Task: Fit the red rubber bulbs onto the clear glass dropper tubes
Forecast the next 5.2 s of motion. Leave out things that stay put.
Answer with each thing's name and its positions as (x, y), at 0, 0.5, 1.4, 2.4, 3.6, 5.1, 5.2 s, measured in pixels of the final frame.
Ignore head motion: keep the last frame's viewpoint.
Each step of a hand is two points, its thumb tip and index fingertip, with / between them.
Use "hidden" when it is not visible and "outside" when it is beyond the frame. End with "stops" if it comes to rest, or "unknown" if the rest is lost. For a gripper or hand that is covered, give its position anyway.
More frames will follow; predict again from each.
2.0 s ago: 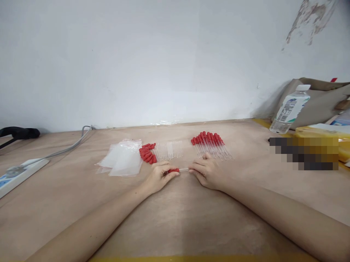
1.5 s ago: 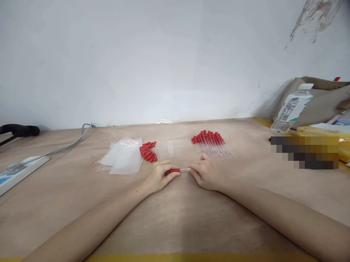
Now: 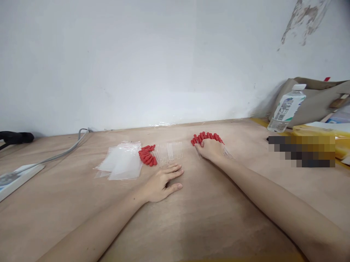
red rubber bulb: hidden hidden (149, 155) (177, 172) (175, 172) (182, 171) (189, 162)
clear glass dropper tube: hidden (181, 151) (197, 157) (190, 167) (188, 171) (192, 172) (200, 165)
left hand: (181, 187)/(186, 171) (180, 187)/(185, 171) (148, 157)/(151, 157) (179, 174)/(181, 171) (180, 175)/(181, 172) (180, 182)/(183, 167) (179, 189)/(183, 168)
right hand: (196, 143)/(202, 148) (182, 147)/(185, 148) (201, 159)/(203, 161) (197, 168)/(191, 167) (195, 173)/(187, 170) (196, 171)/(198, 174) (203, 164)/(204, 168)

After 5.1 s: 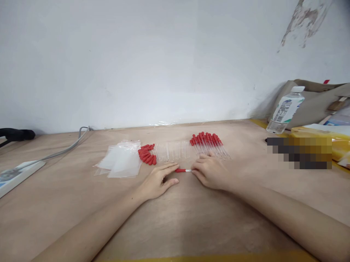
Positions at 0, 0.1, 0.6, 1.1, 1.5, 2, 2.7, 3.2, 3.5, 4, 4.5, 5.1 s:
red rubber bulb: (180, 170) (188, 161) (196, 140) hidden hidden hidden hidden hidden hidden hidden hidden hidden
clear glass dropper tube: (190, 171) (198, 164) (201, 148) hidden hidden hidden hidden hidden hidden hidden hidden hidden
red rubber bulb: hidden hidden hidden hidden hidden (150, 158) (171, 168) (175, 169) (175, 170) (176, 172) (178, 176) (174, 171)
clear glass dropper tube: hidden hidden hidden hidden (188, 154) (192, 163) (192, 163) (187, 167) (186, 170) (186, 171) (187, 174) (187, 171)
right hand: (194, 170)/(196, 173) (201, 163)/(202, 167) (201, 139)/(204, 146) (192, 144)/(196, 149) (191, 154)/(194, 158) (198, 166)/(200, 168) (199, 164)/(198, 166) (195, 168)/(191, 168) (194, 172)/(190, 172) (192, 171)/(188, 172) (193, 173)/(188, 175) (193, 171)/(191, 172)

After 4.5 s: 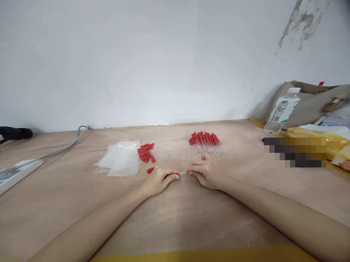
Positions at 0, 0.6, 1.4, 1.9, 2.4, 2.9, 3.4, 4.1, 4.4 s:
red rubber bulb: (177, 175) (173, 170) (173, 171) (195, 143) (200, 135) hidden hidden hidden hidden
clear glass dropper tube: (186, 172) (185, 169) (184, 171) (200, 151) (205, 144) hidden hidden hidden hidden
red rubber bulb: (150, 170) (150, 170) (150, 170) (155, 166) (160, 166) (165, 166) (165, 165) (172, 164) (171, 165)
clear glass dropper tube: hidden hidden hidden hidden hidden (188, 149) (194, 158) (183, 164) (183, 166)
left hand: (178, 175)/(181, 178) (178, 172)/(179, 171) (179, 174)/(180, 172) (159, 167)/(156, 168) (158, 167)/(161, 169) (165, 167)/(167, 165) (167, 167)/(168, 165) (174, 166)/(177, 164) (174, 167)/(176, 167)
right hand: (192, 171)/(187, 174) (192, 170)/(189, 171) (186, 172)/(185, 175) (201, 152)/(200, 154) (204, 139)/(206, 144) (189, 145)/(192, 149) (198, 159)/(199, 163) (192, 167)/(185, 166) (188, 169)/(184, 169)

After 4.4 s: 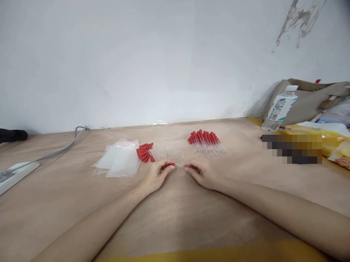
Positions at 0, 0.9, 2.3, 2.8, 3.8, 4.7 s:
red rubber bulb: (171, 165) (171, 169) (187, 147) (188, 141) stops
clear glass dropper tube: (182, 166) (183, 168) (195, 154) (192, 148) hidden hidden
red rubber bulb: (152, 159) (152, 159) (152, 159) (152, 159) (151, 159) (174, 170)
left hand: (173, 166)/(175, 167) (174, 170)/(177, 168) (173, 172)/(177, 165) (175, 174)/(180, 168) (153, 159)/(149, 160) (174, 170)/(177, 169)
right hand: (188, 169)/(183, 169) (189, 169)/(187, 169) (194, 154)/(196, 159) (189, 144)/(192, 148) (187, 154)/(190, 158) (193, 159)/(195, 161)

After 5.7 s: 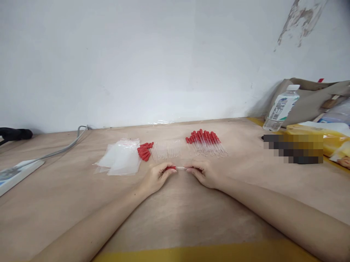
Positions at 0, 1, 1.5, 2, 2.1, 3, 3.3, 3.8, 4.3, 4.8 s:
red rubber bulb: (172, 168) (173, 169) (174, 170) (187, 148) (191, 140) hidden hidden hidden hidden hidden
clear glass dropper tube: (183, 168) (185, 168) (185, 170) (194, 154) (196, 148) hidden hidden hidden hidden hidden
red rubber bulb: hidden hidden hidden hidden hidden hidden hidden (141, 152) (157, 153) (171, 170)
clear glass dropper tube: hidden hidden hidden hidden hidden (181, 149) (184, 151) (187, 160) stops
left hand: (175, 170)/(176, 170) (178, 171)/(179, 170) (180, 174)/(181, 171) (175, 174)/(178, 163) (177, 178)/(182, 167) (178, 183)/(184, 167) (178, 181)/(182, 166) (145, 151)/(140, 153) (155, 154)/(151, 156) (173, 170)/(176, 169)
right hand: (189, 169)/(183, 170) (192, 168)/(189, 170) (188, 170)/(188, 174) (196, 155)/(197, 161) (196, 147)/(199, 153) (182, 145)/(185, 146) (187, 153)/(189, 154) (192, 164)/(196, 162) (196, 159)/(197, 162) (195, 161)/(190, 158)

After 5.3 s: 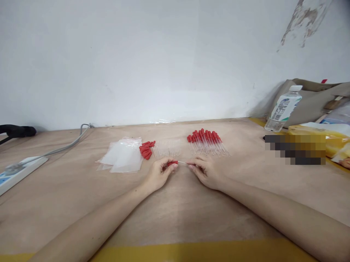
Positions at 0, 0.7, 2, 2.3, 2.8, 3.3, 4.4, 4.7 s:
red rubber bulb: (173, 163) (175, 167) (174, 173) (173, 173) (189, 153) (193, 137) hidden hidden
clear glass dropper tube: (185, 164) (186, 166) (186, 172) (183, 171) (200, 156) (198, 146) hidden hidden
clear glass dropper tube: hidden hidden hidden hidden hidden hidden (187, 157) (190, 166)
left hand: (177, 165)/(178, 165) (180, 168)/(180, 169) (179, 174)/(181, 174) (179, 175)/(180, 173) (175, 172)/(177, 162) (176, 172)/(180, 167) (148, 150)/(145, 149) (144, 148)/(140, 149)
right hand: (191, 166)/(186, 165) (197, 167)/(185, 166) (187, 170)/(189, 176) (186, 170)/(190, 177) (200, 155)/(200, 159) (197, 141)/(199, 145) (190, 157)/(192, 159) (195, 167)/(197, 165)

